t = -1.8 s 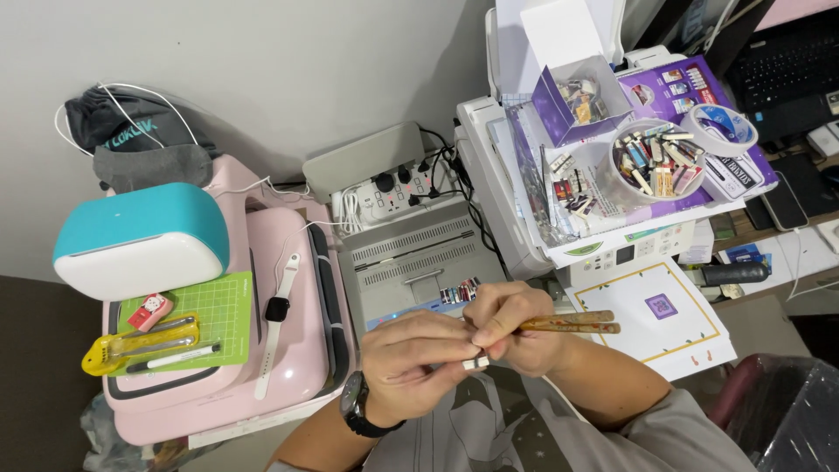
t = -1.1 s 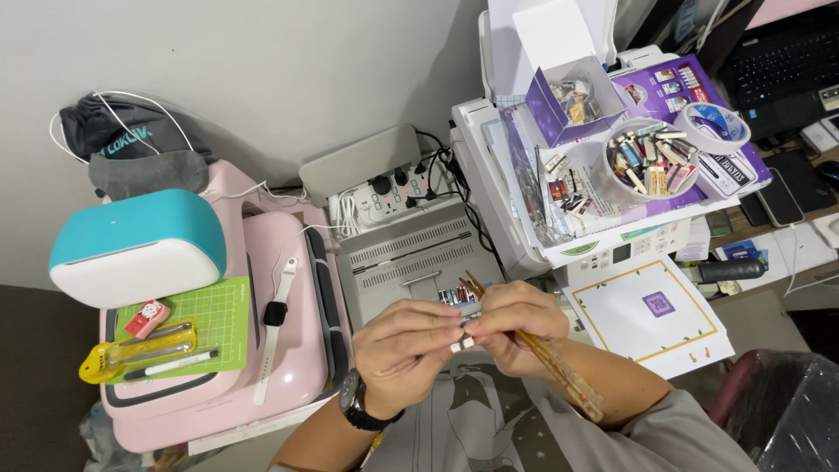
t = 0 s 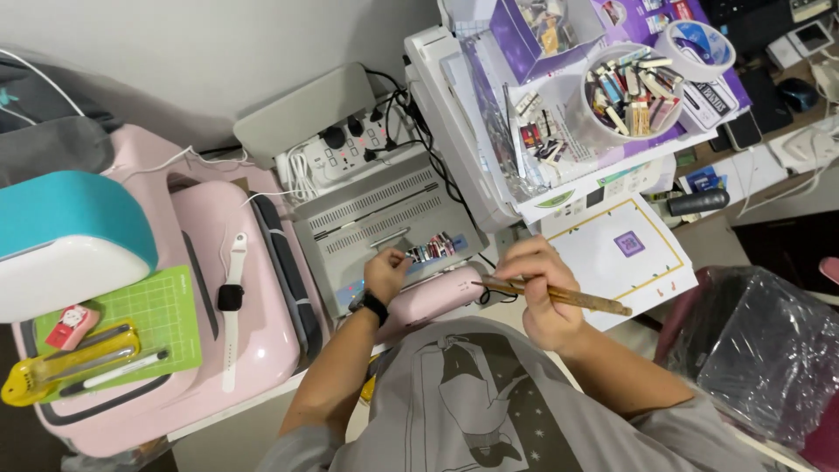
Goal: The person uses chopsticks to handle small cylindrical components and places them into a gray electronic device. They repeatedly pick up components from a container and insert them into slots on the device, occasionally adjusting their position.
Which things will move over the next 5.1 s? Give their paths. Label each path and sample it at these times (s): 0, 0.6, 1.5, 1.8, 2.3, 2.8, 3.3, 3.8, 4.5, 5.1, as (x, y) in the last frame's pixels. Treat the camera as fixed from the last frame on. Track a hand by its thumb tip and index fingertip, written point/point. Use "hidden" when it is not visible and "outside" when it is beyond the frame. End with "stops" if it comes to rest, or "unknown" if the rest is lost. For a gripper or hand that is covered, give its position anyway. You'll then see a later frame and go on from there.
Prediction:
pair of wooden chopsticks: (551, 294) (530, 307) (481, 286) (393, 236) (341, 214) (329, 215) (329, 216) (332, 217) (330, 214) (396, 215)
light blue miniature book with black band: (358, 220) (358, 220) (358, 220) (358, 220) (358, 220) (358, 220) (358, 220) (358, 220) (350, 230) (380, 235)
left hand: (412, 261)/(404, 259) (396, 257)/(391, 257) (356, 240)/(352, 235) (409, 289)/(399, 269) (397, 266)/(395, 231) (400, 263)/(397, 230) (397, 267)/(395, 229) (396, 270)/(397, 231) (396, 269)/(399, 232) (391, 263)/(375, 246)
right hand: (544, 277)/(496, 273) (517, 310)/(492, 289) (456, 284)/(457, 273) (383, 239)/(385, 231) (325, 222)/(327, 215) (314, 226)/(318, 222) (315, 226)/(319, 222) (318, 224)/(324, 222) (317, 224)/(326, 219) (382, 212)/(387, 217)

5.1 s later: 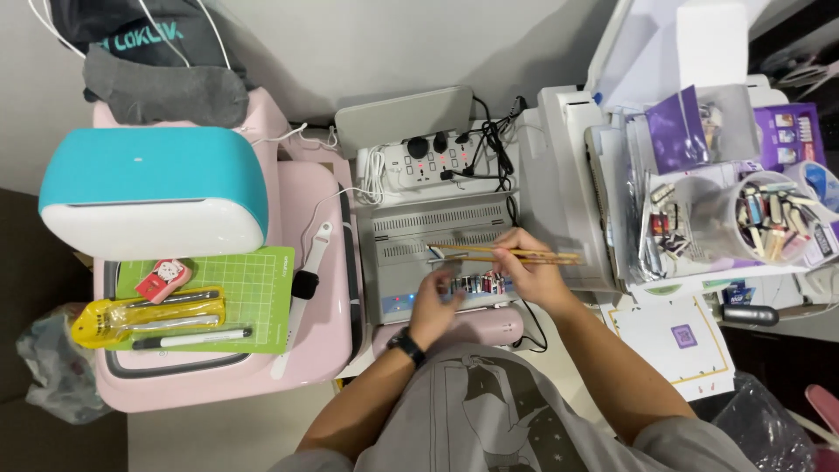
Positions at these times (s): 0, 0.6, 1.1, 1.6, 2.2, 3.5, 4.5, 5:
pair of wooden chopsticks: (506, 254) (558, 304) (591, 322) (618, 371) (645, 417) (642, 399) (647, 394) (649, 392)
light blue miniature book with black band: (434, 252) (425, 276) (439, 265) (469, 303) (469, 348) (486, 300) (487, 307) (491, 316)
left hand: (466, 292)/(451, 269) (465, 298)/(465, 292) (511, 299)/(488, 275) (581, 364)/(575, 354) (560, 407)/(580, 392) (597, 372)/(595, 370) (595, 379)/(596, 373) (588, 391)/(594, 344)
right hand: (493, 248)/(495, 253) (555, 292)/(546, 299) (589, 316)/(565, 322) (577, 349)/(568, 346) (597, 413)/(600, 412) (614, 363)/(614, 364) (603, 367)/(595, 364) (599, 378)/(598, 374)

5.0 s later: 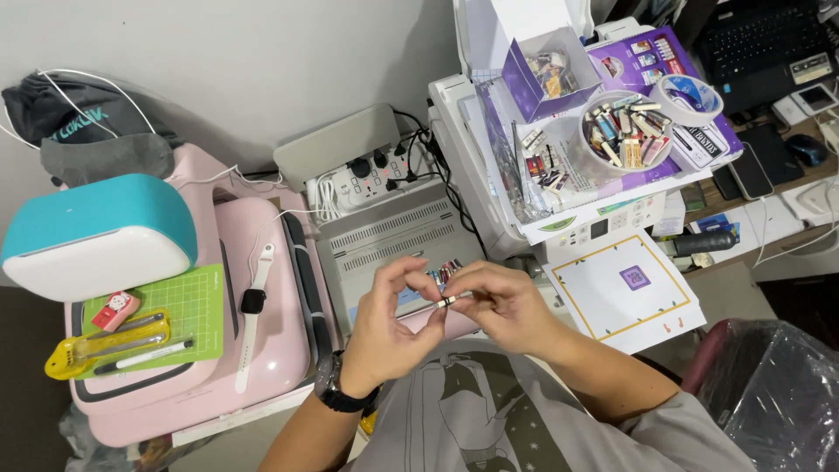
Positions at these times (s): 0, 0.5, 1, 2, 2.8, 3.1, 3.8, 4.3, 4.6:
pair of wooden chopsticks: (496, 302) (498, 340) hidden hidden (497, 288) (501, 288) (503, 288) (502, 283) (497, 283)
light blue miniature book with black band: (446, 302) (442, 321) (440, 300) (436, 318) (455, 304) stops
left hand: (440, 313)/(422, 264) (440, 323)/(433, 289) (437, 315)/(423, 266) (394, 282)/(390, 267) (468, 332)/(446, 293) (466, 328)/(445, 291) (434, 354)/(407, 346) (448, 389)/(458, 342) (420, 349)/(394, 342)
right hand: (450, 300)/(443, 295) (462, 322)/(450, 314) (450, 297)/(448, 282) (443, 314)/(444, 304) (461, 293)/(458, 286) stops

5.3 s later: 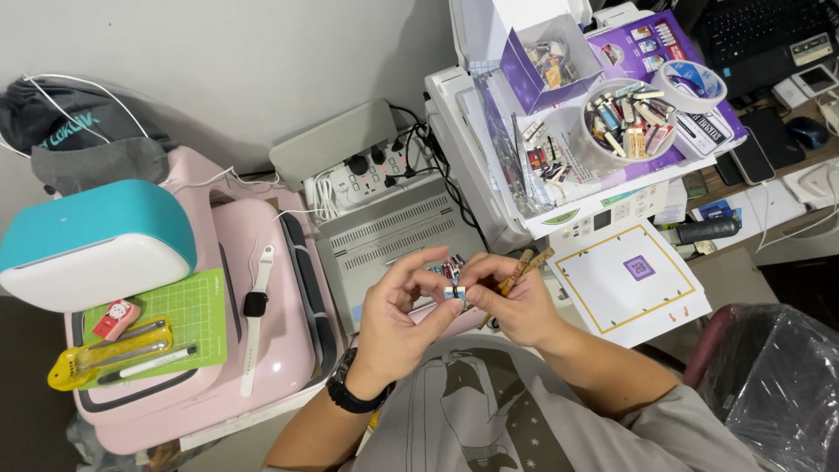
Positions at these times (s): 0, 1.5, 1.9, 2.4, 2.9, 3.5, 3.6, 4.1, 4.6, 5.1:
pair of wooden chopsticks: (509, 283) (520, 307) (513, 284) (510, 307) (527, 309) (534, 292) (535, 290) (541, 310) (537, 323) (525, 326)
light blue miniature book with black band: (455, 295) (461, 312) (453, 297) (457, 299) (470, 320) (471, 301) (472, 299) (476, 303) (473, 334) (465, 324)
left hand: (460, 305)/(441, 250) (455, 316)/(457, 305) (451, 296)/(443, 272) (456, 301)/(448, 294) (467, 315)/(463, 318) (470, 300)/(466, 295) (472, 297)/(466, 293) (472, 308)/(471, 292) (469, 340)/(464, 330) (466, 331)/(456, 318)
right hand: (463, 289)/(461, 286) (476, 314)/(469, 303) (458, 302)/(454, 277) (463, 301)/(458, 286) (476, 325)/(468, 306) (480, 302)/(480, 291) (484, 298)/(481, 290) (491, 306)/(491, 294) (490, 327)/(479, 326) (478, 329)/(473, 315)

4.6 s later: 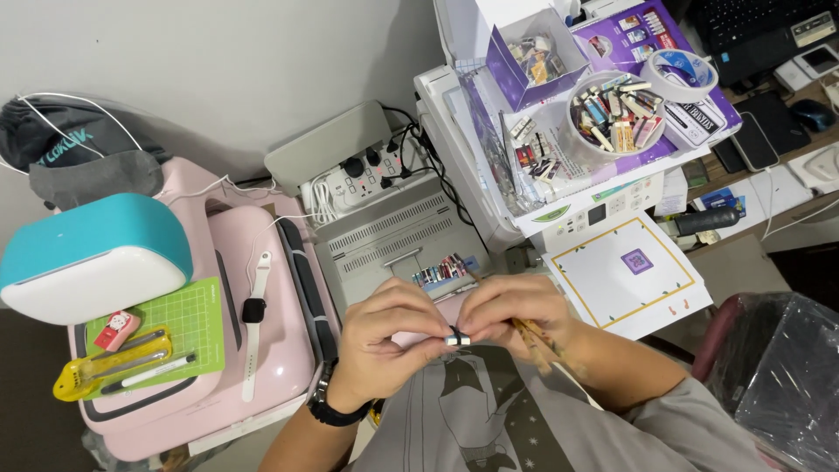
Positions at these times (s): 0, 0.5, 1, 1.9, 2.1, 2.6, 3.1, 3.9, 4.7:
pair of wooden chopsticks: (522, 325) (511, 328) (513, 332) (502, 282) (500, 280) (498, 276) (497, 277) (484, 281) (484, 272)
light blue miniature book with black band: (458, 338) (450, 328) (443, 315) (441, 297) (442, 300) (447, 297) (445, 295) (438, 301) (430, 290)
left hand: (453, 344)/(449, 334) (451, 335)/(440, 322) (447, 320)/(442, 315) (436, 304)/(426, 298) (437, 301)/(431, 303) (443, 300)/(439, 302) (444, 298)/(436, 298) (433, 302)/(429, 306) (436, 302)/(425, 295)
right hand: (475, 330)/(464, 329) (464, 333)/(459, 318) (469, 319)/(454, 311) (455, 303)/(453, 289) (452, 296)/(450, 289) (454, 289)/(454, 288) (452, 287)/(452, 284) (445, 289)/(447, 292) (436, 284)/(438, 283)

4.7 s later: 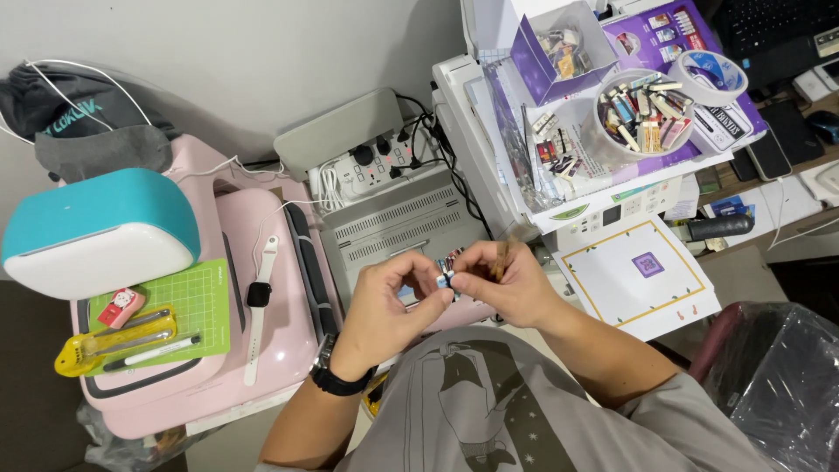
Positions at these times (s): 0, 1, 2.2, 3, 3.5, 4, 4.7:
pair of wooden chopsticks: (501, 266) (501, 264) (536, 293) (517, 296) (511, 327) (523, 348) (536, 326)
light blue miniature book with black band: (446, 282) (454, 281) (485, 280) (467, 289) (454, 322) (475, 348) (477, 318)
left hand: (453, 294)/(441, 287) (454, 285)/(437, 247) (490, 287)/(474, 283) (464, 288)/(461, 287) (448, 325)/(416, 307) (475, 348)/(440, 308) (472, 316)/(449, 290)
right hand: (451, 276)/(452, 276) (462, 274)/(458, 258) (494, 278)/(489, 274) (480, 288)/(475, 289) (477, 325)/(471, 317) (503, 352)/(494, 349) (499, 316)/(481, 295)

